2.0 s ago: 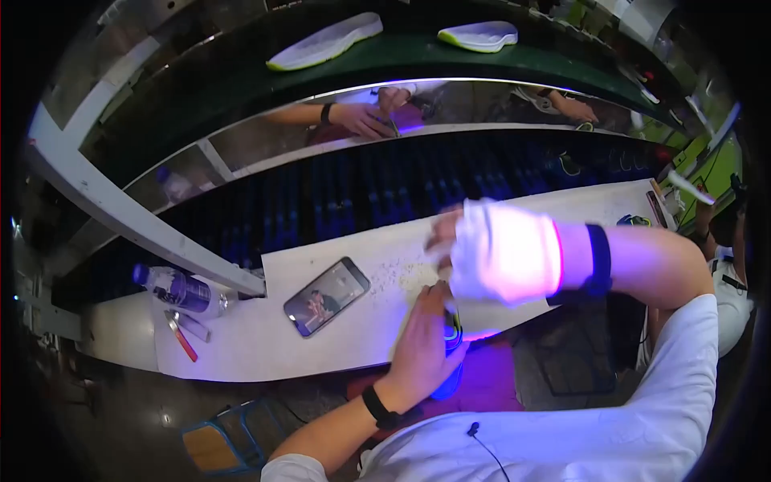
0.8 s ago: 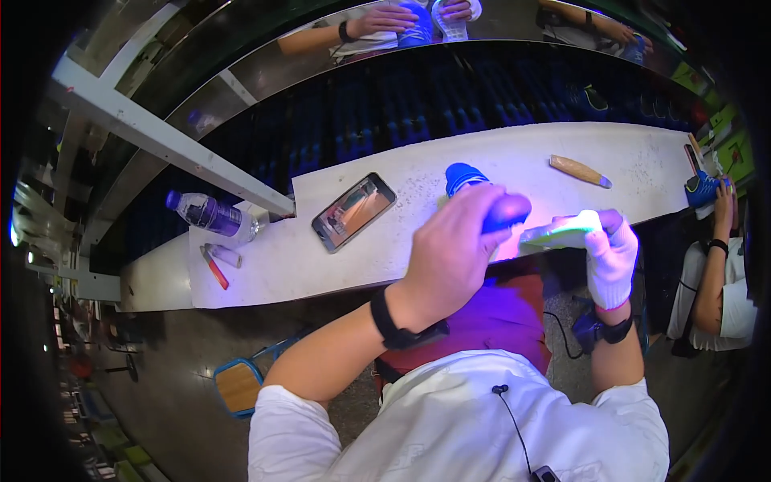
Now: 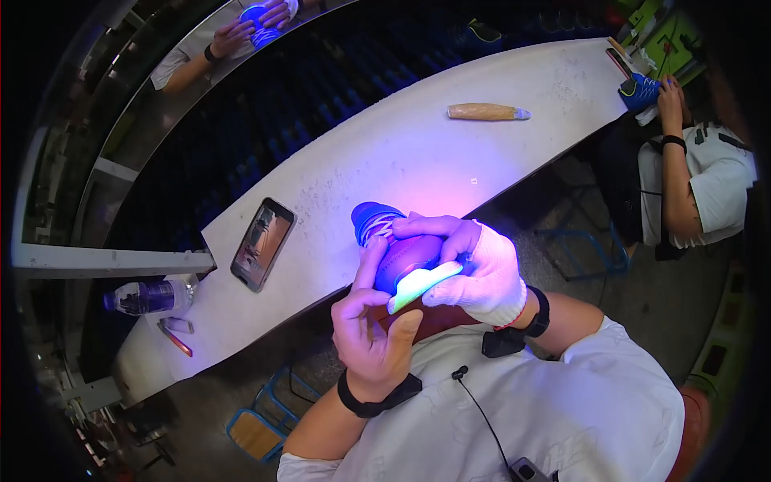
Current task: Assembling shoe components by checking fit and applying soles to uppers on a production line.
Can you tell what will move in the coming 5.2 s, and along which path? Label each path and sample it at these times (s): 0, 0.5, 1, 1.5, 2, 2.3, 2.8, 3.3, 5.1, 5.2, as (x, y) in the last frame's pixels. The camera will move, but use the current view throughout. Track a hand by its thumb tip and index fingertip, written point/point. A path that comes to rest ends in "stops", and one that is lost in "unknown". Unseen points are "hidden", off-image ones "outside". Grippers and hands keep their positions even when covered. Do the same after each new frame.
blue shoe upper: (395, 245) (392, 259) (359, 268) (350, 278) (344, 283) (343, 289) (341, 286) (404, 224) (377, 237) (382, 221)
white and lime sole: (424, 283) (421, 298) (370, 312) (357, 320) (357, 313) (358, 316) (366, 304) (463, 258) (430, 216) (428, 198)
left hand: (418, 312)/(380, 298) (418, 325)/(366, 310) (314, 316)/(332, 305) (377, 336)/(340, 297) (351, 343)/(327, 304) (365, 333)/(311, 271) (363, 315)/(308, 275) (445, 289)/(424, 229) (411, 259)/(386, 182) (423, 255)/(381, 181)
right hand: (429, 295)/(444, 267) (418, 315)/(447, 279) (397, 309)/(404, 282) (382, 317)/(392, 289) (382, 305)/(389, 274) (375, 304)/(372, 284) (370, 304)/(372, 295) (461, 319)/(447, 234) (480, 172)/(452, 172) (452, 235)/(394, 148)

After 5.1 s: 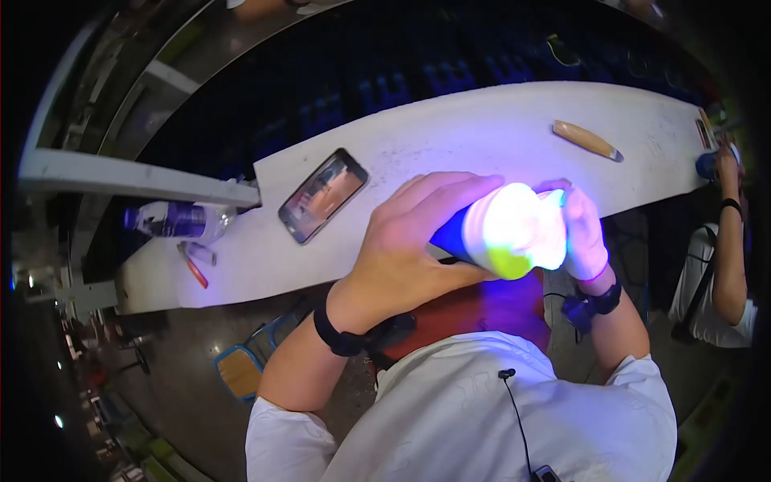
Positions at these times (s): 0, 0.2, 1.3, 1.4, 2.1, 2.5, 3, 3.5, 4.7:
blue shoe upper: (458, 233) (484, 227) (531, 225) (549, 248) (469, 230) (437, 223) hidden hidden hidden
white and lime sole: (518, 229) (536, 221) (543, 196) (563, 221) (494, 248) (466, 258) hidden hidden hidden
left hand: (491, 271)/(498, 185) (507, 272)/(496, 184) (542, 250)/(502, 185) (540, 281)/(531, 217) (443, 281)/(440, 223) (414, 268)/(398, 235) unknown
right hand: (579, 204)/(543, 187) (562, 278)/(517, 152) (537, 164)/(506, 149) (564, 231)/(533, 195) (453, 261)/(443, 233) (474, 272)/(496, 233) (519, 328)/(521, 327) (507, 316)/(506, 317) (513, 338)/(507, 335)

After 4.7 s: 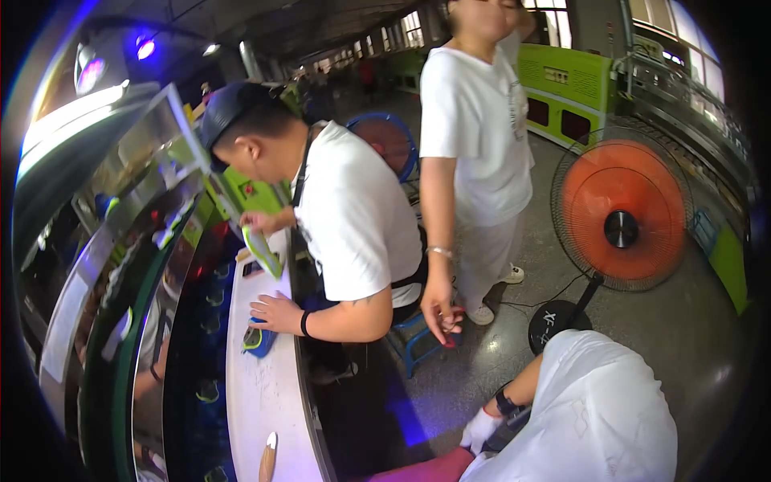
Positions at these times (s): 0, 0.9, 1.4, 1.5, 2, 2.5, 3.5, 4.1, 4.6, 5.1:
left hand: outside (305, 445)/(292, 429) (288, 423)/(279, 409) (287, 419)/(279, 404) (281, 434)/(275, 423) outside outside/(284, 477) outside outside outside
right hand: (469, 455)/(469, 457) (386, 446)/(391, 437) (387, 460)/(395, 453) (387, 460)/(394, 453) (388, 463)/(395, 454) (289, 474)/(297, 462) unknown

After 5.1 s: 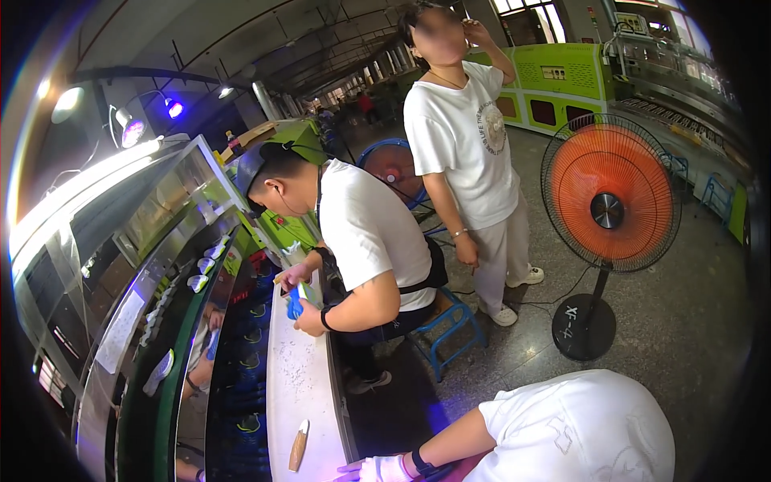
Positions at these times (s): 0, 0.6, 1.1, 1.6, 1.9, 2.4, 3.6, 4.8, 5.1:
white and lime sole: hidden hidden hidden hidden outside outside (316, 478) outside outside
right hand: outside outside outside outside outside outside (330, 477)/(317, 468) outside outside

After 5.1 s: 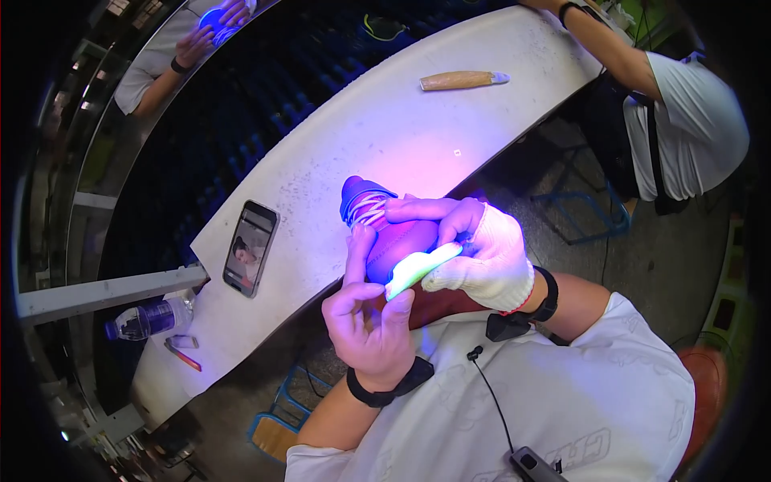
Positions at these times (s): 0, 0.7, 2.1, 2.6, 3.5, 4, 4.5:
blue shoe upper: (385, 231) (392, 237) (364, 234) (336, 261) (338, 253) (412, 203) (407, 201)
white and lime sole: (422, 269) (424, 281) (367, 279) (346, 309) (349, 300) (440, 257) (463, 256)
left hand: (418, 299)/(372, 283) (415, 310)/(370, 295) (302, 305)/(312, 265) (373, 331)/(326, 289) (331, 334)/(300, 270) (430, 262)/(405, 244) (456, 257)/(421, 251)
right hand: (427, 282)/(440, 251) (430, 307)/(452, 268) (381, 300)/(378, 253) (377, 290)/(379, 261) (383, 278)/(386, 236) (434, 297)/(423, 228) (449, 298)/(434, 230)

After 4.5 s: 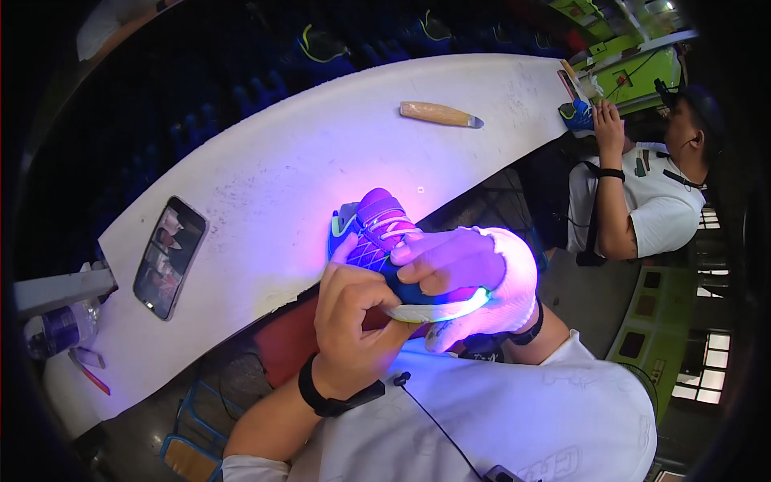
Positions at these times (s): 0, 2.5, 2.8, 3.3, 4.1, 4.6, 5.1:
blue shoe upper: (383, 241) (345, 227) hidden hidden hidden hidden hidden
blue shoe upper: (320, 47) (320, 47) (320, 47) (320, 47) (268, 67) (252, 74) (289, 167)
white and lime sole: hidden hidden hidden hidden (523, 33) (402, 156) (402, 156)
right hand: (422, 350)/(422, 284) (316, 248)/(322, 202) (397, 126)/(407, 113) (423, 138)/(437, 124) (435, 128)/(443, 118) stops

